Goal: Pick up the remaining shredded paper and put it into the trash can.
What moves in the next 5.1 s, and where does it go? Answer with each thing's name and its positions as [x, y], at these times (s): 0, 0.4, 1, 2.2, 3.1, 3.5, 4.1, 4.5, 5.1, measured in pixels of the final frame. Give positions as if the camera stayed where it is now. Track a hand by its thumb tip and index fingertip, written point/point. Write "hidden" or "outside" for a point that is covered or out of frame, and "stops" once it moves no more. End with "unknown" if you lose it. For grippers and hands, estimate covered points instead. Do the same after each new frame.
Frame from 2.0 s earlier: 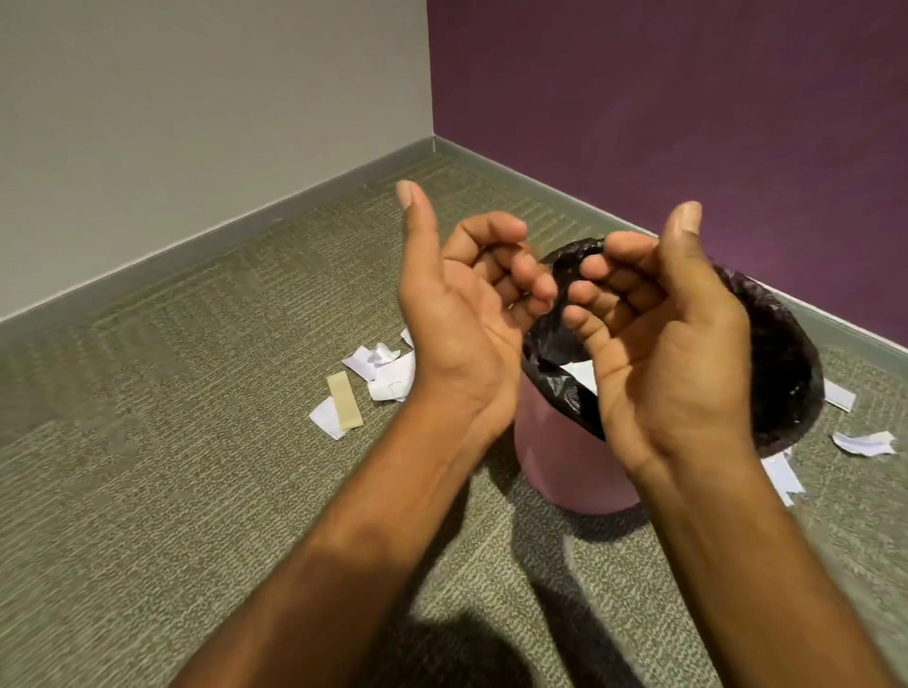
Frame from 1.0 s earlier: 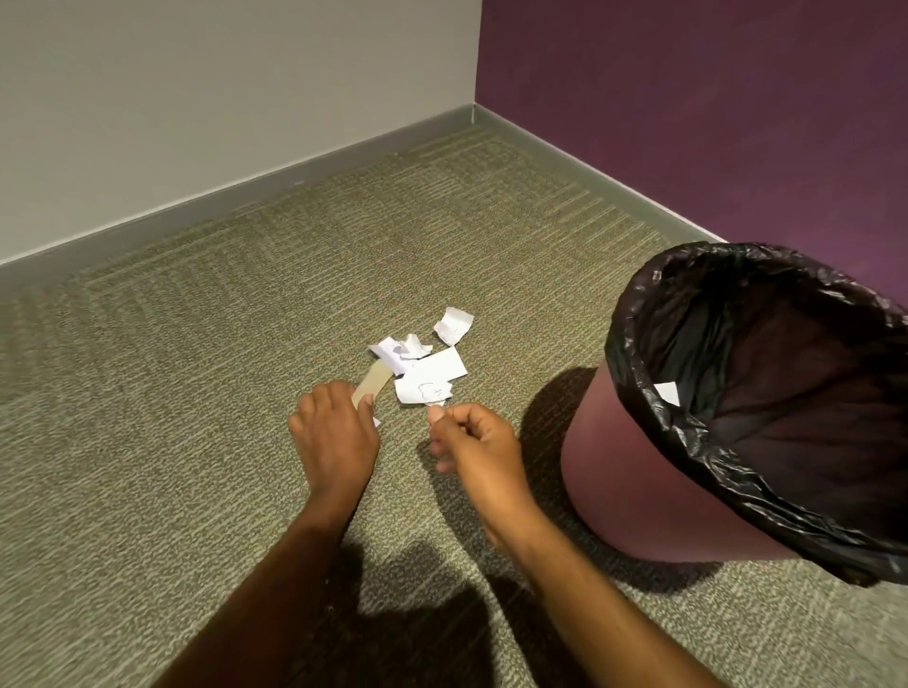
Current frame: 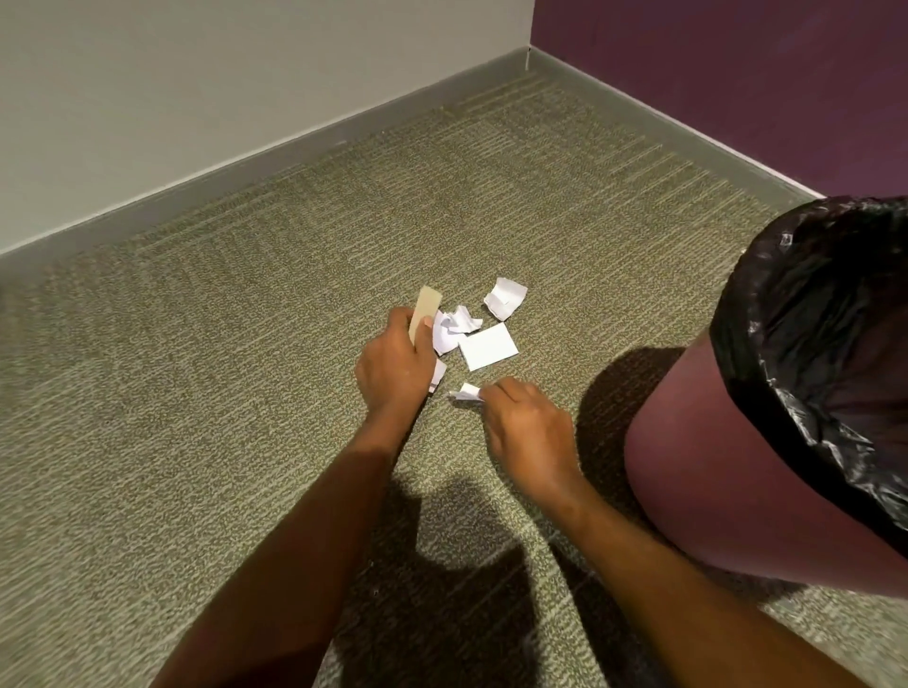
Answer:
bunch of white and tan paper scraps: [433, 348] [446, 358] [466, 411] outside [848, 401] [820, 409] stops
small bunch of white paper scraps: [488, 326] [488, 326] [488, 326] [488, 326] [488, 326] [493, 335] [477, 338] [473, 336] [446, 336]
left hand: [426, 317]/[409, 316] [433, 333]/[413, 330] [455, 396]/[462, 380] outside [498, 302]/[475, 276] [509, 349]/[480, 317] [473, 343]/[460, 340] [471, 348]/[459, 347] [448, 338]/[438, 342]
right hand: [493, 410]/[487, 405] [490, 395]/[492, 384] [475, 404]/[469, 390] outside [854, 378]/[888, 352] [570, 393]/[555, 383] [482, 317]/[481, 310] [479, 319]/[492, 321] [479, 327]/[497, 312]

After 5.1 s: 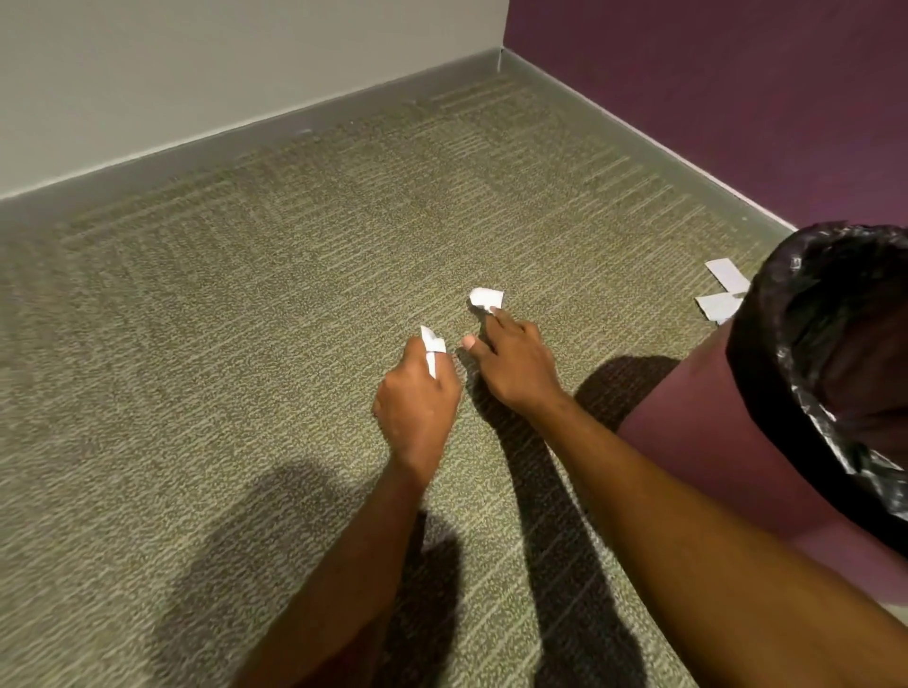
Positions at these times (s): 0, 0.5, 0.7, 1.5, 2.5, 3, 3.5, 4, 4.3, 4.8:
small bunch of white paper scraps: [433, 346] [410, 310] [430, 242] outside outside hidden hidden hidden hidden hidden
few white paper scraps: hidden hidden hidden hidden [848, 473] [848, 473] [848, 473] [848, 473] [851, 462] [835, 449]
left hand: [435, 348]/[423, 351] [397, 311]/[422, 316] [408, 244]/[444, 259] outside outside outside outside outside/[880, 423] [898, 488]/[849, 440] [860, 475]/[857, 448]
right hand: [466, 336]/[481, 320] [426, 323]/[431, 306] [444, 250]/[495, 196] outside outside outside outside outside outside [897, 501]/[901, 461]

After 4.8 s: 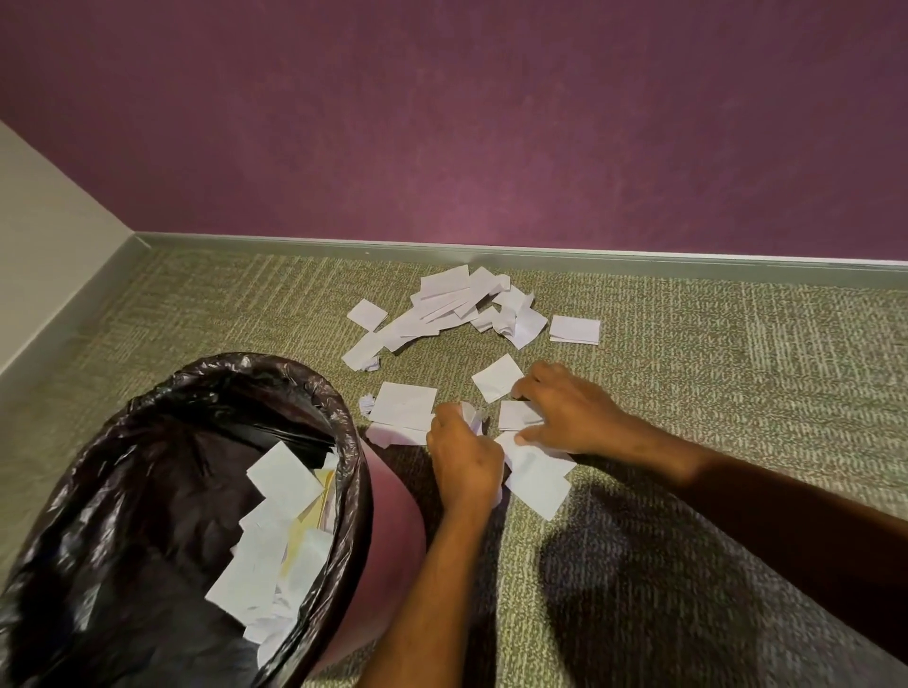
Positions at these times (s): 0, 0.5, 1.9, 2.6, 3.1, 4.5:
curled white paper scrap: [562, 379] [522, 378] hidden hidden hidden hidden
few white paper scraps: [472, 421] [470, 402] [251, 572] [251, 572] [251, 572] hidden
bunch of flat white paper squares: [539, 482] [539, 482] [539, 482] [539, 482] [539, 482] [541, 456]
left hand: [474, 445]/[465, 422] [474, 415]/[472, 380] outside/[159, 423] [476, 373]/[434, 319] [493, 513]/[481, 457] [544, 464]/[502, 425]
right hand: [518, 440]/[519, 398] [524, 375]/[537, 390] [79, 446]/[136, 437] [433, 315]/[433, 331] [524, 458]/[512, 435] [562, 419]/[564, 404]

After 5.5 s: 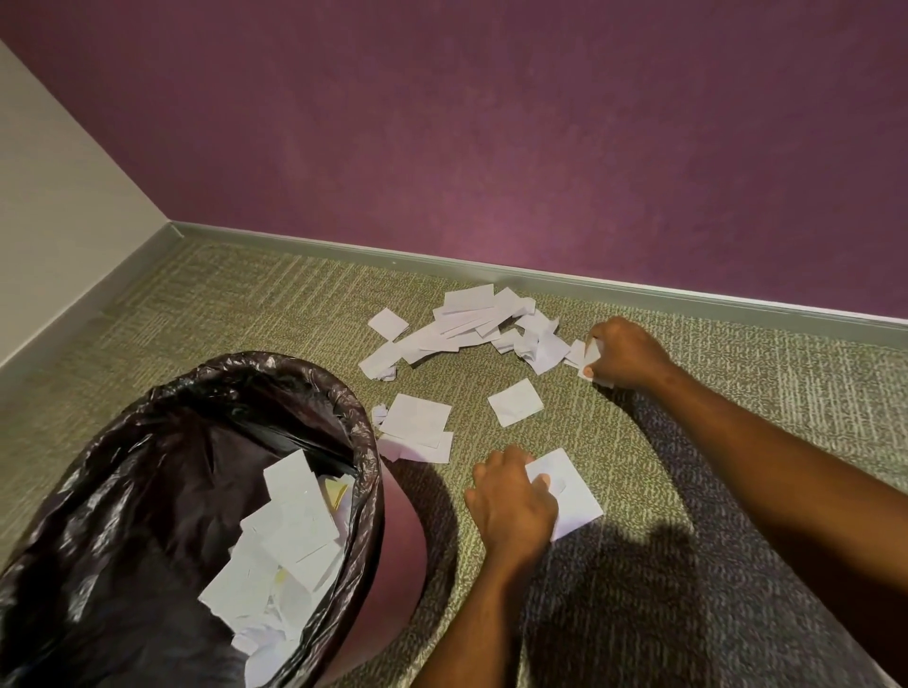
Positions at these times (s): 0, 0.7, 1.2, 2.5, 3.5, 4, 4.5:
bunch of flat white paper squares: [566, 492] [562, 489] [593, 343] [287, 545] stops
small stack of white paper slips: [586, 357] [589, 359] [557, 288] hidden hidden hidden hidden
left hand: [542, 469]/[530, 458] [537, 467]/[527, 459] [534, 333]/[543, 319] [155, 353]/[184, 349] [429, 239]/[421, 246] [427, 241]/[420, 244] [433, 227]/[422, 233]
right hand: [593, 376]/[591, 355] [600, 375]/[600, 357] [566, 296]/[564, 306] [178, 443]/[168, 374] [482, 194]/[485, 188] [450, 227]/[464, 223] [499, 257]/[502, 254]

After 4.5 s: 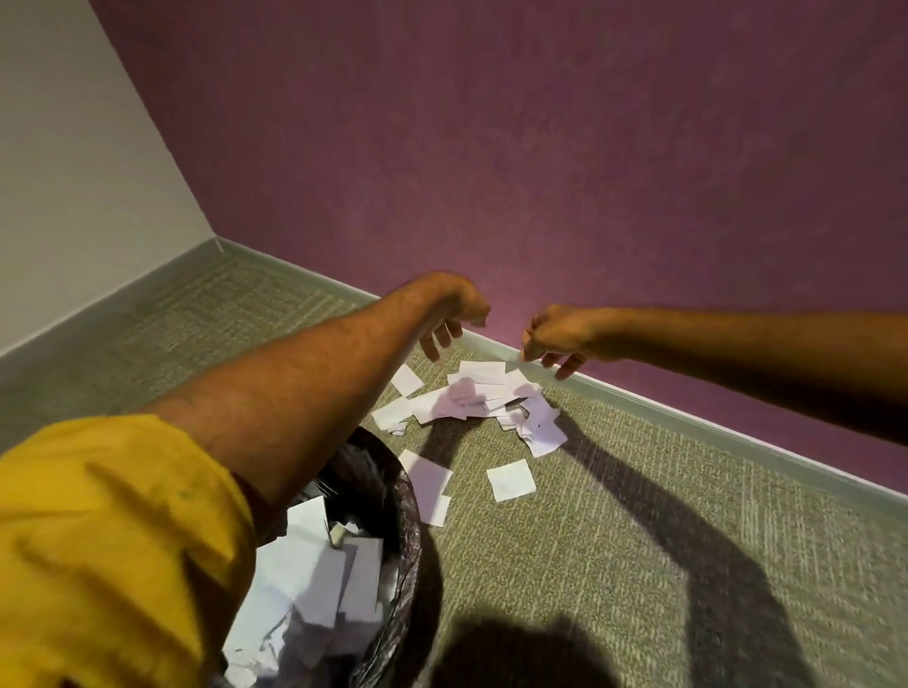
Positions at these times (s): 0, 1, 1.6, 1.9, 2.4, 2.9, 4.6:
white paper square: [511, 479] [527, 469] [520, 467] [506, 466] [481, 465] [457, 463] hidden
handful of white paper scraps: [542, 433] [540, 440] [544, 440] [546, 450] [546, 455] [545, 455] hidden
pair of white paper slips: [426, 488] [426, 488] [426, 488] [426, 488] [401, 479] [423, 492] [435, 499]
left hand: [477, 322]/[463, 321] [534, 484]/[515, 450] [506, 481]/[522, 472] [495, 470]/[504, 454] [452, 453]/[415, 456] [462, 504]/[452, 451] [238, 460]/[233, 441]
right hand: [526, 358]/[528, 354] [538, 431]/[515, 423] [539, 439]/[515, 425] [552, 448]/[540, 437] [555, 444]/[550, 437] [553, 453]/[549, 446] [275, 400]/[281, 429]

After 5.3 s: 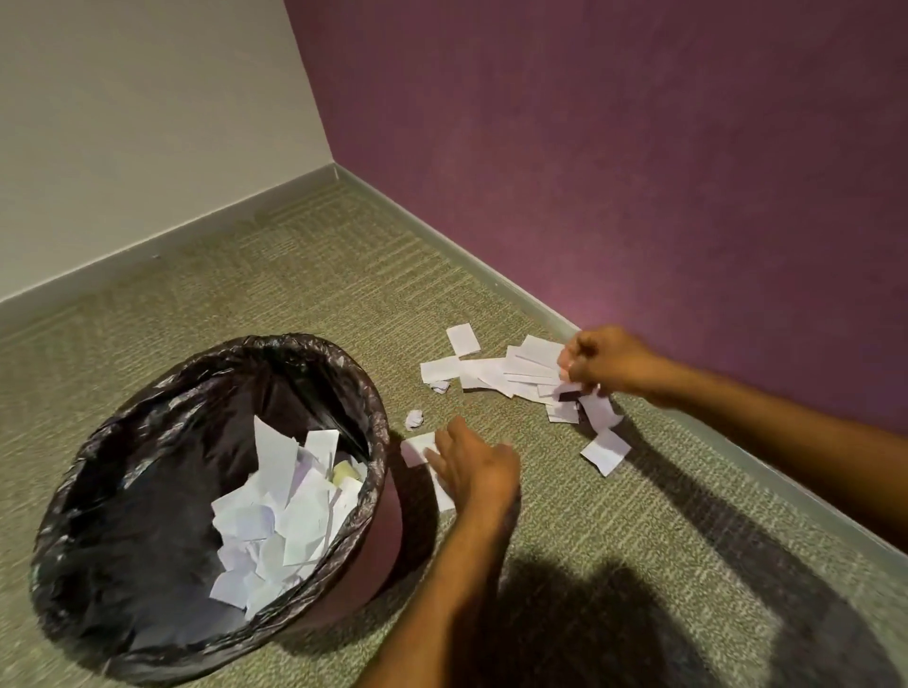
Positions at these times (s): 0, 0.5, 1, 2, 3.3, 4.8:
pair of white paper slips: [430, 465] [440, 449] [453, 475] hidden [488, 458] [216, 462]
bunch of white paper slips: [600, 423] [593, 454] [608, 441] [591, 419] [539, 409] [235, 412]
left hand: [502, 436]/[460, 413] [465, 470]/[433, 435] [472, 492]/[463, 492] [475, 472]/[466, 485] [488, 455]/[482, 456] outside/[128, 405]
right hand: [568, 377]/[566, 370] [603, 460]/[576, 442] [603, 452]/[610, 434] [592, 429]/[597, 405] [543, 433]/[545, 402] [247, 284]/[224, 348]

